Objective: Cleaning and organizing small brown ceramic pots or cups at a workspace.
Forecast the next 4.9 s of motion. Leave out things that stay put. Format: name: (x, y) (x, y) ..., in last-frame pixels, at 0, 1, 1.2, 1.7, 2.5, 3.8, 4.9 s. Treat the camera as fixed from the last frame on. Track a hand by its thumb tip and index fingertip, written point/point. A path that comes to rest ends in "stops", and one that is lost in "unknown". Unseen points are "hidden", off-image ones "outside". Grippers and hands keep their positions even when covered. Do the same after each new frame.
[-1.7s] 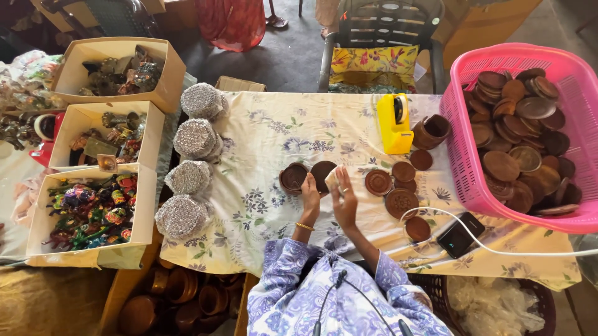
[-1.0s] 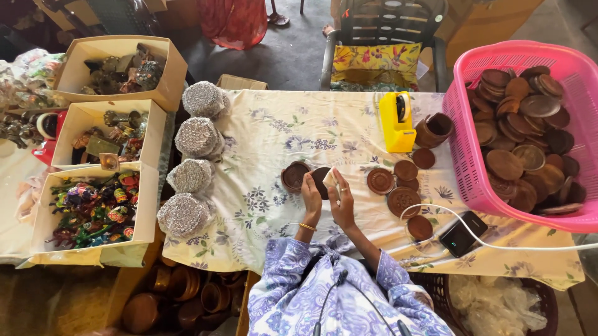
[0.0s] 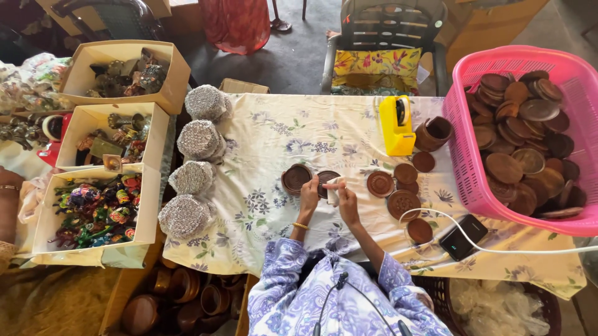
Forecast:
dark brown round disc: (326, 182) (327, 183) (329, 199) (327, 186) (331, 183) (338, 183) (324, 180)
small white wiping cloth: (334, 190) (335, 192) (340, 198) (337, 190) (338, 192) (334, 181) (333, 174)
left hand: (315, 175)/(323, 189) (316, 175)/(321, 189) (328, 187)/(330, 198) (318, 176)/(323, 188) (319, 180)/(325, 187) (319, 180)/(332, 179) (300, 176)/(327, 172)
right hand: (340, 185)/(328, 186) (342, 183)/(335, 188) (341, 189)/(337, 196) (342, 182)/(333, 186) (345, 184)/(337, 186) (329, 190)/(327, 184) (330, 181)/(333, 166)

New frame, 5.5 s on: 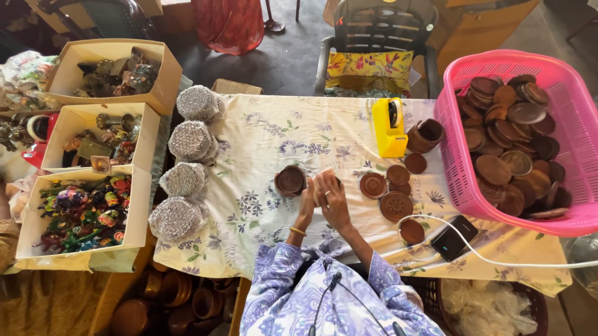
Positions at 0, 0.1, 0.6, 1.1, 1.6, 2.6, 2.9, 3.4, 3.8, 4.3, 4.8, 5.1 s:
dark brown round disc: (319, 190) (321, 194) (325, 202) (329, 186) (318, 183) hidden hidden (320, 184) (324, 203) (332, 192) (321, 188) (325, 189)
small white wiping cloth: (325, 178) (326, 177) (323, 183) (342, 188) (334, 190) (332, 178) (332, 180) (329, 186) (330, 188) (338, 179) (326, 181) (320, 182)
left hand: (309, 179)/(323, 186) (312, 180)/(326, 191) (324, 182)/(320, 195) (326, 187)/(322, 185) (320, 178)/(309, 163) (312, 183)/(332, 179) (310, 182)/(336, 181) (297, 180)/(327, 177) (323, 183)/(326, 193) (329, 182)/(338, 173) (298, 178)/(323, 170) (297, 179)/(325, 178)
right hand: (319, 192)/(318, 175) (325, 183)/(326, 168) (324, 186)/(323, 175) (342, 186)/(346, 179) (332, 192)/(335, 184) (322, 189)/(318, 174) (325, 196)/(320, 181) (323, 202)/(320, 185) (329, 189)/(331, 179) (334, 198)/(344, 178) (324, 196)/(328, 175) (313, 198)/(312, 181)

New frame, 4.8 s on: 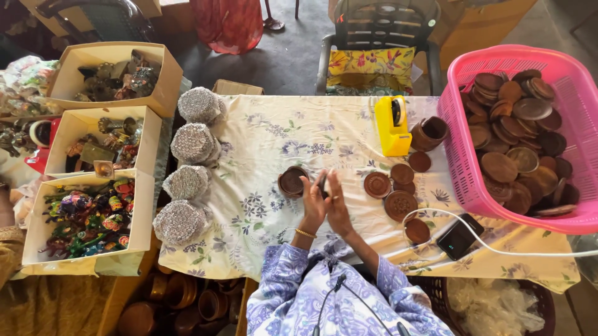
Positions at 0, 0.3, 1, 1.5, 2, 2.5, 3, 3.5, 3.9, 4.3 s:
dark brown round disc: (323, 188) (327, 189) (336, 191) (314, 188) (291, 177) stops
reddish brown carved lid: (377, 185) (377, 185) (377, 185) (377, 185) (377, 185) (377, 185) (381, 181) (345, 190) (340, 186) (334, 182)
small white wiping cloth: (329, 181) (322, 182) (338, 207) (342, 200) (332, 209) (344, 207) (374, 179) (355, 188) (328, 176) (331, 182)
left hand: (300, 178)/(325, 170) (300, 180)/(328, 177) (333, 191)/(326, 177) (309, 189)/(311, 194) (297, 188)/(306, 186) (299, 185)/(310, 192) (320, 188)/(328, 189) (324, 189)/(335, 191) (309, 182)/(331, 177) (318, 182)/(337, 180)
right hand: (327, 196)/(331, 175) (316, 198)/(314, 181) (340, 191)/(333, 190) (335, 194)/(344, 198) (328, 209)/(334, 204) (350, 201)/(352, 197) (358, 186)/(377, 169) (349, 187)/(352, 186) (323, 192)/(326, 172) (332, 190)/(327, 180)

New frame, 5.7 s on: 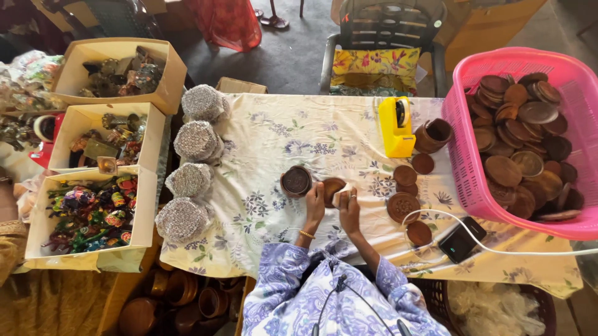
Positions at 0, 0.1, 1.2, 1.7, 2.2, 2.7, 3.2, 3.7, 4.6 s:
reddish brown carved lid: (333, 191) (334, 207) (330, 183) (332, 204) (331, 191) (331, 190) (331, 201) (334, 196) (329, 178)
small white wiping cloth: (344, 191) (342, 193) (339, 180) (342, 197) (342, 190) (344, 194) (339, 196) (345, 195) (340, 182)
left hand: (322, 183)/(326, 187) (329, 184)/(331, 191) (322, 167)/(329, 179) (331, 188)/(333, 196) (326, 176)/(330, 185) (329, 180)/(330, 189) (328, 181)/(327, 195) (330, 182)/(335, 190) (321, 168)/(325, 172)
right hand: (345, 191)/(345, 186) (343, 188)/(342, 191) (340, 170)/(330, 176) (338, 189)/(331, 196) (343, 181)/(334, 186) (344, 184)/(336, 190) (340, 188)/(332, 197) (348, 187)/(341, 193) (342, 179)/(347, 168)

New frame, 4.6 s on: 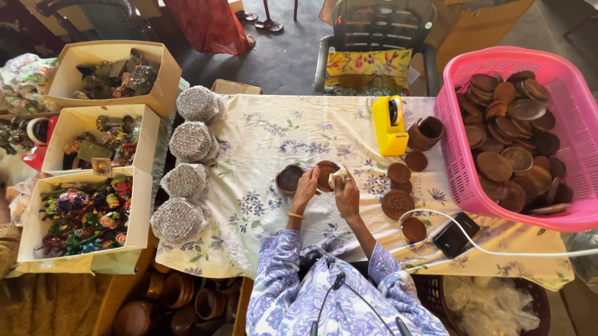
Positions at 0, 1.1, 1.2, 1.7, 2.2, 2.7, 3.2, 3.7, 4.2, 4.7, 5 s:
reddish brown carved lid: (326, 175) (329, 167) (328, 169) (325, 170) (331, 178) (329, 171) (328, 173) (337, 173) (334, 175) (331, 182) (329, 201)
small white wiping cloth: (337, 178) (326, 174) (324, 177) (324, 182) (339, 187) (332, 180) (336, 184) (339, 175) (337, 169) (341, 174) (332, 184)
left hand: (317, 166)/(322, 170) (312, 165)/(325, 169) (312, 162)/(325, 161) (316, 163)/(326, 160) (331, 183)/(333, 175) (324, 172)/(326, 166) (329, 182)/(327, 167) (326, 166)/(339, 172) (323, 167)/(331, 167) (322, 167)/(329, 170) (333, 181)/(328, 186)
right hand: (339, 175)/(343, 165) (319, 187)/(323, 173) (313, 195)/(321, 173) (328, 201)/(325, 177) (349, 177)/(358, 173) (328, 189)/(328, 179) (333, 186)/(346, 173) (331, 189)/(331, 173) (328, 182)/(327, 167) (339, 173)/(341, 161) (332, 184)/(329, 176)

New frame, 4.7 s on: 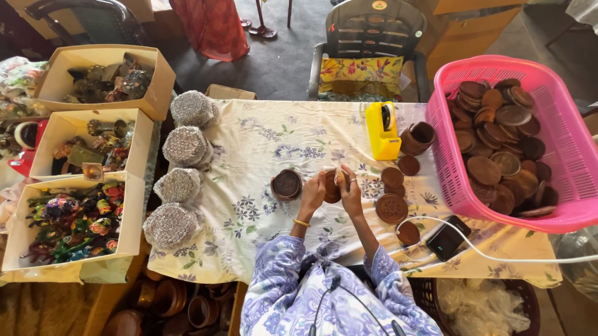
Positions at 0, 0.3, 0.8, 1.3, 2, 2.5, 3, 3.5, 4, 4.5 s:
reddish brown carved lid: (332, 186) (329, 205) (330, 185) (337, 177) (333, 180) (327, 199) (324, 198) (334, 190) (334, 209) (335, 252)
small white wiping cloth: (341, 177) (332, 187) (342, 190) (340, 193) (343, 192) (325, 186) (330, 187) (348, 195) (336, 194) (355, 190)
left hand: (323, 170)/(329, 174) (334, 184)/(328, 190) (323, 170)/(325, 172) (327, 170)/(328, 168) (325, 179)/(322, 177) (326, 197)/(324, 193) (326, 193)/(326, 185) (330, 194)/(327, 192) (342, 199)/(343, 209) (345, 259)/(347, 228)
right hand: (339, 177)/(342, 165) (332, 188)/(329, 179) (339, 182)/(338, 190) (346, 180)/(334, 184) (344, 183)/(335, 186) (326, 196)/(326, 181) (329, 189)/(332, 182) (346, 186)/(342, 193) (341, 193)/(333, 198) (362, 180)/(355, 184)

